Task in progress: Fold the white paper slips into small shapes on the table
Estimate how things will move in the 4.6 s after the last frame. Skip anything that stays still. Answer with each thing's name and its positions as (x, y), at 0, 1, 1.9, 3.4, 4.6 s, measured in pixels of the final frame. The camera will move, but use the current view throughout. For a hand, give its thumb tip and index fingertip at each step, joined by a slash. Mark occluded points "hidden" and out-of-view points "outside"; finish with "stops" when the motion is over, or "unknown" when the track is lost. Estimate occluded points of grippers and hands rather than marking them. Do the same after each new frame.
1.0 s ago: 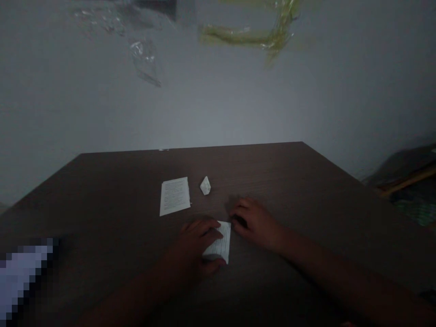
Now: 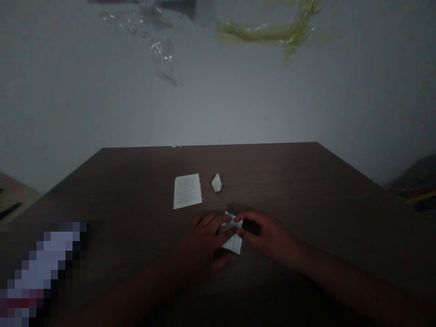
white paper slip: (231, 233) (226, 224) stops
left hand: (228, 256)/(239, 231) (210, 229)/(225, 231) (211, 226)/(220, 232) (210, 230)/(222, 217) (212, 232)/(222, 218)
right hand: (236, 231)/(232, 226) (240, 229)/(233, 228) (232, 257)/(220, 230) (233, 266)/(220, 239) (231, 250)/(219, 237)

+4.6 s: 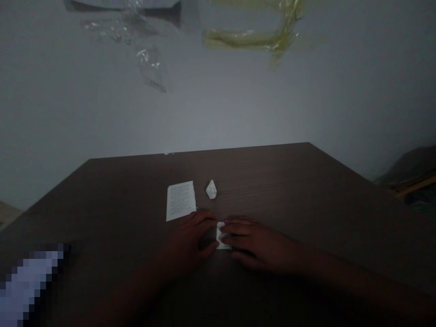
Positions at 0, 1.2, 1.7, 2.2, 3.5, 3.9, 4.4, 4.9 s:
left hand: (209, 242)/(219, 227) (211, 242)/(219, 228) (211, 242)/(218, 229) (211, 243)/(218, 228) (209, 243)/(221, 231) (210, 249)/(222, 230) (216, 251)/(224, 238) (216, 251)/(223, 238)
right hand: (229, 261)/(216, 248) (233, 251)/(218, 246) (229, 246)/(220, 246) (228, 243)/(219, 241) (228, 238)/(226, 239) (228, 229)/(227, 230) (227, 244)/(226, 235) (234, 222)/(235, 218)

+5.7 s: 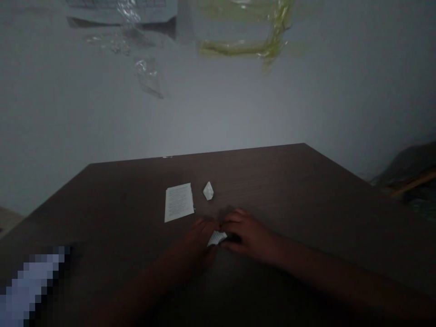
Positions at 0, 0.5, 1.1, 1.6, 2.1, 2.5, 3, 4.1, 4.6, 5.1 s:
white paper slip: (217, 238) (220, 237) (227, 242) (226, 242) (223, 245) (223, 240) hidden (225, 248) (222, 241) (222, 239)
left hand: (207, 247)/(223, 234) (207, 242)/(220, 240) (217, 249)/(223, 251) (211, 243)/(223, 243) (208, 249)/(214, 253) (208, 242)/(216, 245) (216, 250)/(221, 255) (215, 245)/(217, 260) (212, 242)/(214, 256) (211, 242)/(212, 255)
right hand: (222, 248)/(216, 235) (223, 236)/(221, 238) (232, 241)/(228, 249) (232, 241)/(232, 249) (230, 246)/(231, 255) (230, 242)/(231, 249) (227, 250)/(229, 259) (232, 241)/(231, 250) (234, 238)/(227, 240) (241, 227)/(239, 233)

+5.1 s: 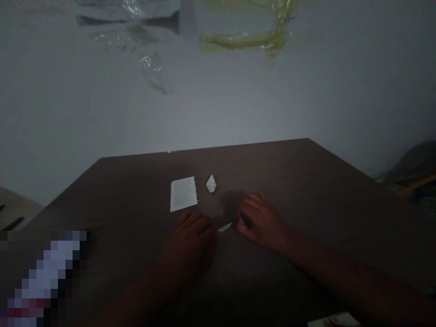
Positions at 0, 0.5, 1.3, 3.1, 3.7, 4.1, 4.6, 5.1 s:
white paper slip: (223, 229) (226, 239) (224, 232) (219, 224) (221, 224) (221, 225) (223, 230) (221, 229)
left hand: (212, 231)/(214, 243) (216, 238)/(218, 251) (215, 231)/(219, 238) (211, 217)/(211, 209) (210, 222)/(211, 218) (211, 224)/(214, 223) (213, 242)/(223, 245) (211, 244)/(222, 253)
right hand: (241, 219)/(239, 224) (236, 232)/(233, 240) (229, 232)/(227, 236) (234, 224)/(231, 228) (236, 224)/(233, 228) (229, 238)/(227, 238) (231, 231)/(226, 233) (230, 238)/(225, 235)

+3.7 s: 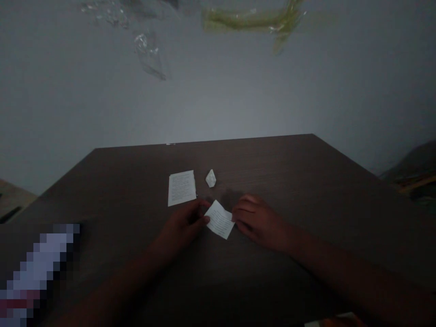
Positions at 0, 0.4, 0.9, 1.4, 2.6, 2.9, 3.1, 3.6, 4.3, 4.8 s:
left hand: (209, 218)/(210, 213) (209, 220)/(213, 219) (211, 238)/(222, 240) (209, 240)/(221, 249) (208, 249)/(226, 242) (207, 249)/(225, 241) (207, 251)/(224, 241) (205, 251)/(224, 243) (202, 254)/(226, 241) (205, 258)/(229, 240)
right hand: (236, 220)/(232, 225) (228, 234)/(226, 234) (230, 227)/(225, 229) (230, 234)/(224, 231) (227, 259)/(220, 225) (230, 255)/(219, 224) (232, 252)/(220, 225) (233, 250)/(221, 227) (232, 248)/(222, 236) (238, 221)/(236, 219)

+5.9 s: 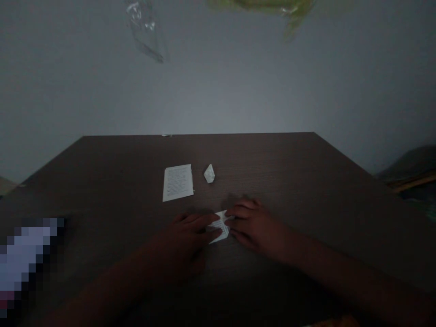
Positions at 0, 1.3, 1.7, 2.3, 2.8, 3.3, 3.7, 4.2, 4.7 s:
left hand: (197, 252)/(224, 234) (193, 258)/(225, 237) (193, 259)/(227, 237) (202, 235)/(219, 224) (206, 230)/(220, 221) (206, 229)/(223, 223) (208, 231)/(221, 224) stops
right hand: (231, 231)/(224, 230) (228, 285)/(220, 227) (227, 282)/(219, 228) (229, 273)/(220, 226) (231, 262)/(220, 224) (234, 251)/(226, 237) (239, 221)/(236, 219) (227, 228)/(225, 216) (233, 221)/(232, 208)

